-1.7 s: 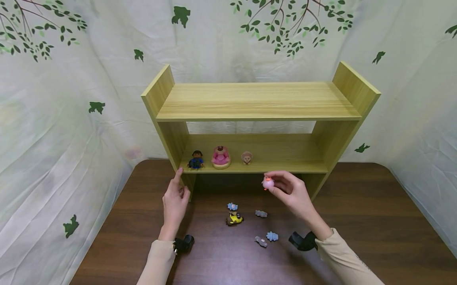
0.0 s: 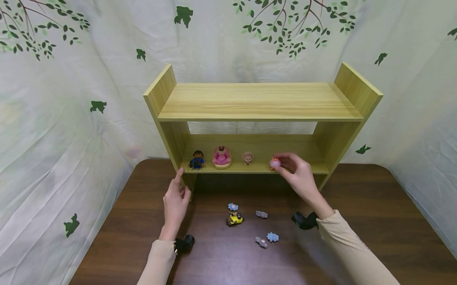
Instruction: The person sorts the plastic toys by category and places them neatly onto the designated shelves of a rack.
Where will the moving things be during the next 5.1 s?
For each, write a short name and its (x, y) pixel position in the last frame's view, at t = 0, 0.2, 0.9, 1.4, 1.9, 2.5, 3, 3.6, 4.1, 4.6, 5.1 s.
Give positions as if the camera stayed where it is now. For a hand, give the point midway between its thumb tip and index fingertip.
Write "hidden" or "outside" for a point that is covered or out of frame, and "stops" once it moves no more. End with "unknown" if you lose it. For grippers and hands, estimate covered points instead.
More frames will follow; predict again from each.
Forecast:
right hand: (268, 162) (267, 161) (265, 159) (265, 160) (268, 160) (279, 164) (278, 175) (268, 191) (260, 205) (257, 211) (254, 215)

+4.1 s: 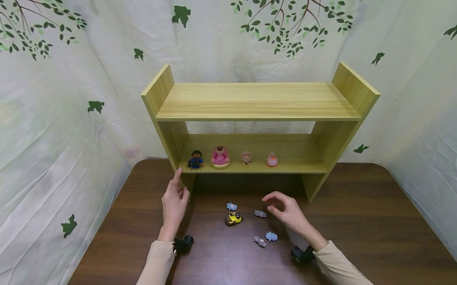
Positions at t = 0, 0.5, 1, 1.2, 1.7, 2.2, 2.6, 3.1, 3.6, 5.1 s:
small gray animal figurine: (261, 214) (261, 214) (261, 214) (261, 214) (261, 217) (261, 216) (260, 216) (261, 212) (262, 208) (276, 191)
right hand: (259, 204) (256, 210) (253, 215) (253, 216) (253, 218) (252, 217) (252, 215) (254, 211) (254, 205) (270, 188)

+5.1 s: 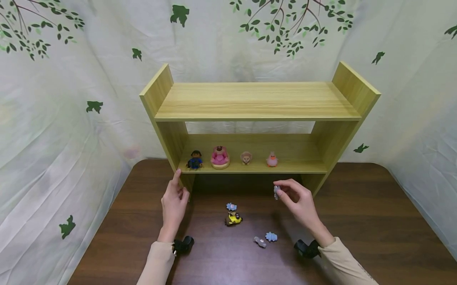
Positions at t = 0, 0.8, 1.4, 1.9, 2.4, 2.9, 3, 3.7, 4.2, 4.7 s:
small gray animal figurine: (276, 192) (288, 180) (295, 171) (300, 164) stops
right hand: (270, 189) (282, 177) (289, 168) (294, 160) (293, 157) (293, 156) (293, 157) (294, 158) (299, 157) (301, 159)

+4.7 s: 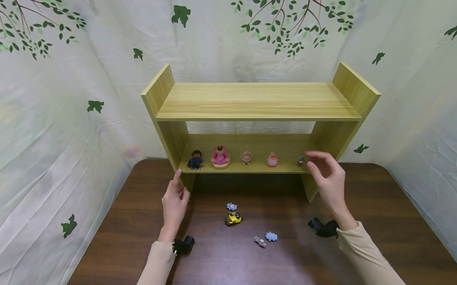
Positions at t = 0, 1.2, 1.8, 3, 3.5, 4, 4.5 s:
right hand: (301, 159) (264, 192) (252, 204) (234, 216) (231, 216) stops

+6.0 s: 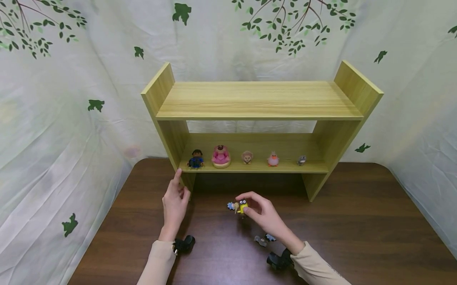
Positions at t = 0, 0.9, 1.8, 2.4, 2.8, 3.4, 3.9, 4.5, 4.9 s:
yellow Minion figurine: (243, 207) (242, 196) (239, 182) (234, 170) (229, 160) (222, 146) (212, 135) (204, 118) (196, 104)
right hand: (233, 203) (234, 192) (230, 178) (225, 166) (219, 155) (212, 142) (203, 131) (194, 111) (186, 99)

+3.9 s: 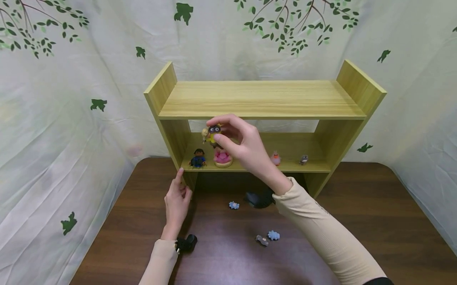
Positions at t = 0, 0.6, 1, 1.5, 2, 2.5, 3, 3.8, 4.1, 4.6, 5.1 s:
yellow Minion figurine: (214, 135) (207, 118) (199, 104) (190, 95) (186, 95) stops
right hand: (205, 131) (197, 111) (189, 99) (180, 90) (175, 91) (175, 90) (175, 93) (189, 89) (201, 93) (217, 103) (227, 114)

